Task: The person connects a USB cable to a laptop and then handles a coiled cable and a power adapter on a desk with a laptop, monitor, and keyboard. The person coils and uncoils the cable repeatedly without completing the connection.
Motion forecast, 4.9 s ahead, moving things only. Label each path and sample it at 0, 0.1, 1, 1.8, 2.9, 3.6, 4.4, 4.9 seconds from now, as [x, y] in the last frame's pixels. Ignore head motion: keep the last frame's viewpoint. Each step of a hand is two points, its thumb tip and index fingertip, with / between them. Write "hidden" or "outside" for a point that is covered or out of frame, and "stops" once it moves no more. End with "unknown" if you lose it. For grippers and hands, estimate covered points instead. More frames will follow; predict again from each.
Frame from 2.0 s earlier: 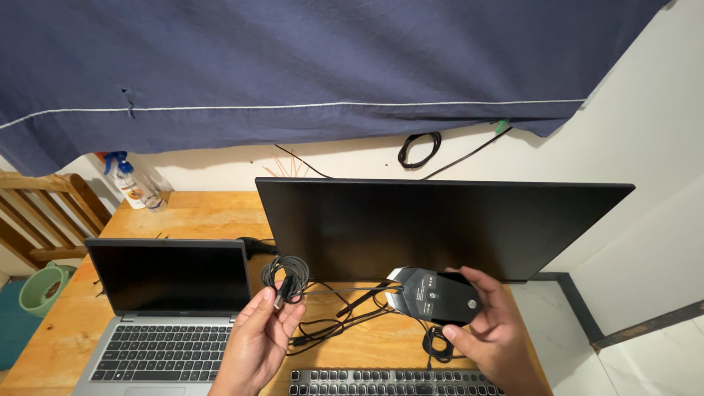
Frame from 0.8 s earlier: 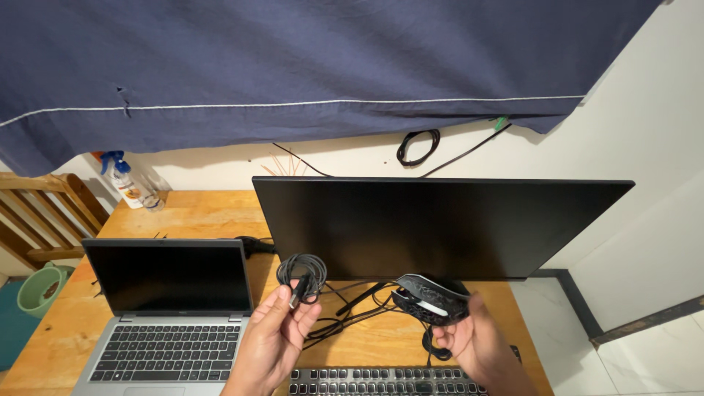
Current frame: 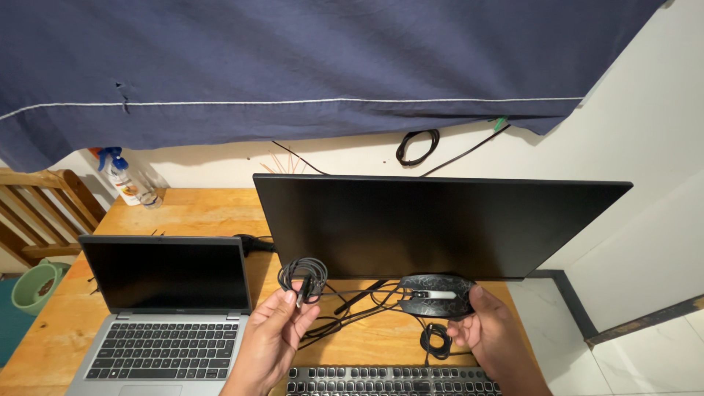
black patterned wired mouse: [437, 296] [437, 296] [433, 297] [377, 328] [400, 323] [399, 312] [386, 326] [361, 340]
coiled black USB mouse cable: [303, 279] [303, 279] [306, 273] [370, 235] [351, 254] [350, 255] [343, 229] [372, 249]
left hand: [287, 294]/[303, 289] [288, 295]/[304, 289] [290, 287]/[305, 283] [352, 242]/[366, 240] [336, 264]/[349, 266] [333, 267]/[347, 263] [325, 241]/[340, 240] [353, 257]/[366, 255]
right hand: [477, 286]/[452, 300] [477, 286]/[452, 299] [472, 289]/[443, 295] [394, 343]/[378, 324] [423, 349]/[388, 308] [424, 345]/[387, 296] [397, 359]/[378, 318] [393, 349]/[365, 311]

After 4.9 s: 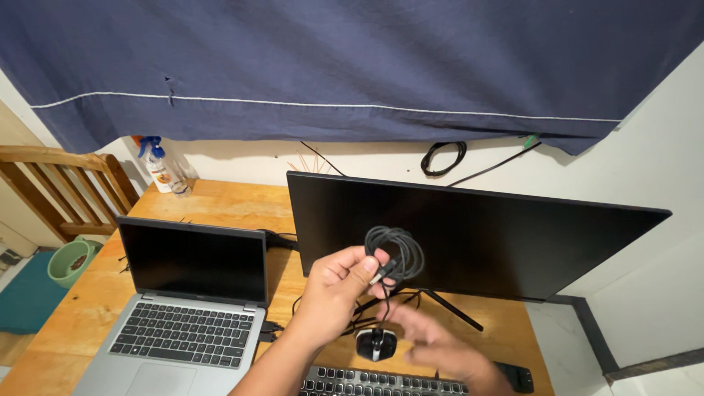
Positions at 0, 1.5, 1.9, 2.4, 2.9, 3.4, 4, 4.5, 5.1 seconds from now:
black patterned wired mouse: [376, 343] [378, 359] [370, 361] [377, 358] [374, 361] [372, 363] [373, 352] [367, 361] [378, 373]
coiled black USB mouse cable: [394, 254] [407, 278] [407, 283] [411, 286] [409, 287] [407, 289] [401, 283] [402, 288] [400, 297]
left hand: [375, 260]/[387, 260] [385, 279]/[399, 286] [385, 283]/[401, 285] [388, 288]/[404, 285] [387, 287]/[405, 285] [386, 289]/[400, 289] [379, 282]/[395, 280] [385, 287]/[400, 287] [377, 271]/[396, 296]
right hand: [404, 356]/[379, 316] [432, 272]/[418, 269] [433, 274]/[423, 271] [434, 275]/[428, 279] [430, 274]/[425, 277] [437, 270]/[432, 269] [450, 274]/[441, 271] [425, 294]/[410, 284] [407, 293]/[401, 295]

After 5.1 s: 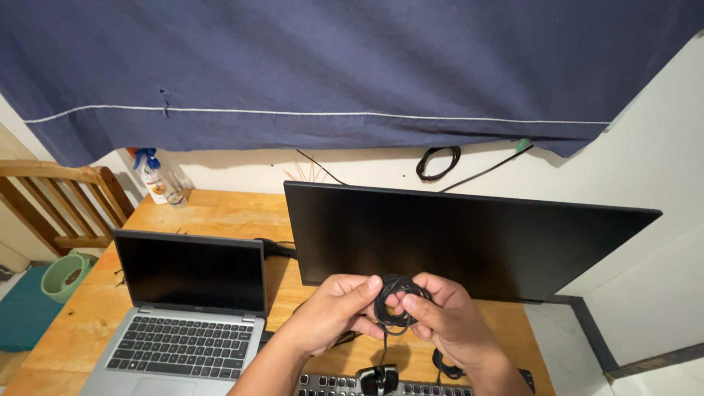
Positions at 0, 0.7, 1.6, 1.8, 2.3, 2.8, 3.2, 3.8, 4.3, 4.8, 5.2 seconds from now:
black patterned wired mouse: [378, 379] [378, 354] [377, 359] [375, 362] [370, 346] [368, 346] [360, 338] stops
coiled black USB mouse cable: [398, 303] [400, 292] [404, 291] [405, 291] [405, 289] [395, 279] [388, 276] [384, 280] stops
left hand: [374, 278]/[394, 302] [375, 277]/[389, 287] [374, 277]/[388, 287] [377, 279]/[389, 290] [386, 284]/[395, 290] [379, 275]/[388, 277] [373, 270]/[381, 274] [372, 276]/[374, 279] stops
right hand: [405, 299]/[399, 301] [417, 286]/[401, 287] [419, 304]/[401, 286] [417, 302]/[401, 288] [415, 297]/[400, 280] [435, 287]/[427, 269] [457, 275]/[445, 264] [455, 286]/[447, 271] [455, 282]/[454, 273] [460, 283]/[460, 275] [450, 292]/[450, 283]

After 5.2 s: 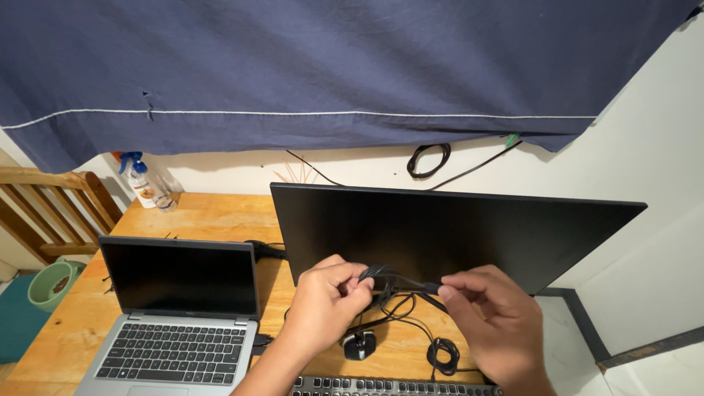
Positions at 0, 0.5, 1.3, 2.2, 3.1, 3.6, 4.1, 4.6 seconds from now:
left hand: [369, 284]/[369, 277] [381, 291]/[381, 285] [377, 284]/[373, 274] [381, 290]/[378, 285] [379, 286]/[384, 286] [367, 274]/[374, 282] stops
right hand: [445, 292]/[445, 283] [444, 292]/[443, 283] [427, 301]/[427, 290] [409, 301]/[410, 294] [403, 294]/[408, 295] [379, 333]/[375, 328] [390, 337]/[389, 336] [411, 330]/[409, 334]

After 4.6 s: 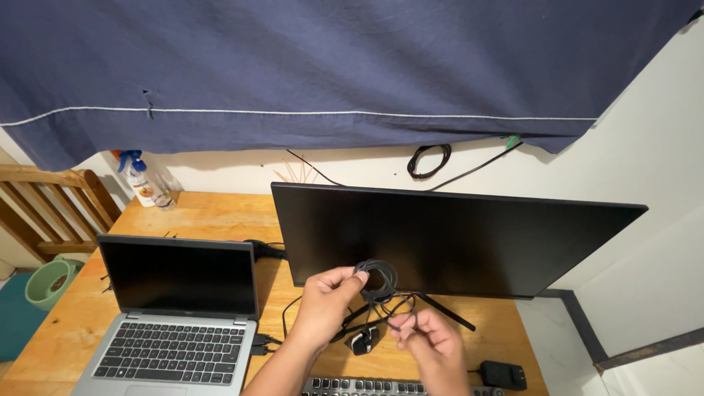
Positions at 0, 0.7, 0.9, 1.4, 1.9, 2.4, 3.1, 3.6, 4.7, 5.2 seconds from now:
black patterned wired mouse: [364, 341] [358, 333] [360, 334] [359, 337] [353, 336] [353, 336] [350, 338] [351, 338] [358, 338] [376, 353]
coiled black USB mouse cable: [376, 280] [369, 273] [368, 272] [364, 271] [357, 268] [354, 269] [352, 271] [352, 271] [362, 272] [380, 286]
left hand: [363, 276]/[371, 277] [359, 275]/[366, 274] [358, 274]/[366, 273] [348, 269]/[357, 275] [342, 263]/[351, 270] [338, 264]/[347, 270] [336, 265]/[345, 271] [336, 266]/[345, 272] [343, 272]/[352, 273] [361, 281]/[371, 283]
right hand: [409, 330]/[406, 334] [419, 316]/[408, 310] [427, 308]/[415, 299] [437, 306]/[422, 297] [443, 324]/[429, 324] [456, 317]/[453, 307] [464, 320]/[450, 315] [474, 319]/[461, 303] [501, 297]/[491, 291] [408, 286]/[389, 278]

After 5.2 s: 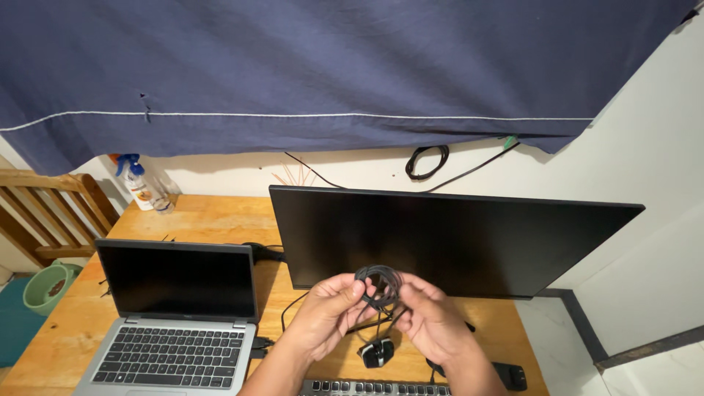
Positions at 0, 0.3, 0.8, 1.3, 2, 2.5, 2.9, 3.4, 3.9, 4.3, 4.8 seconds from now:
black patterned wired mouse: [376, 353] [368, 356] [381, 368] [354, 347] [353, 324] [352, 327] [352, 326] [351, 325] [352, 325] [353, 327] [360, 343]
coiled black USB mouse cable: [378, 286] [382, 294] [384, 297] [380, 285] [348, 258] [340, 255] [340, 255] [341, 255] [345, 256] [360, 265] [366, 271]
left hand: [360, 282]/[370, 283] [363, 288]/[375, 289] [360, 286]/[376, 293] [359, 281]/[370, 285] [326, 261]/[340, 260] [320, 259]/[333, 259] [318, 259]/[331, 259] [320, 259]/[333, 258] [324, 259]/[337, 260] [340, 268]/[352, 266] [349, 276]/[359, 275]
right hand: [406, 286]/[388, 278] [398, 289]/[388, 293] [401, 295]/[386, 295] [406, 288]/[394, 293] [476, 296]/[479, 275] [481, 300]/[487, 278] [482, 297]/[483, 277] [480, 303]/[481, 284] [465, 335]/[467, 316] [423, 339]/[412, 334] [402, 320]/[388, 319]

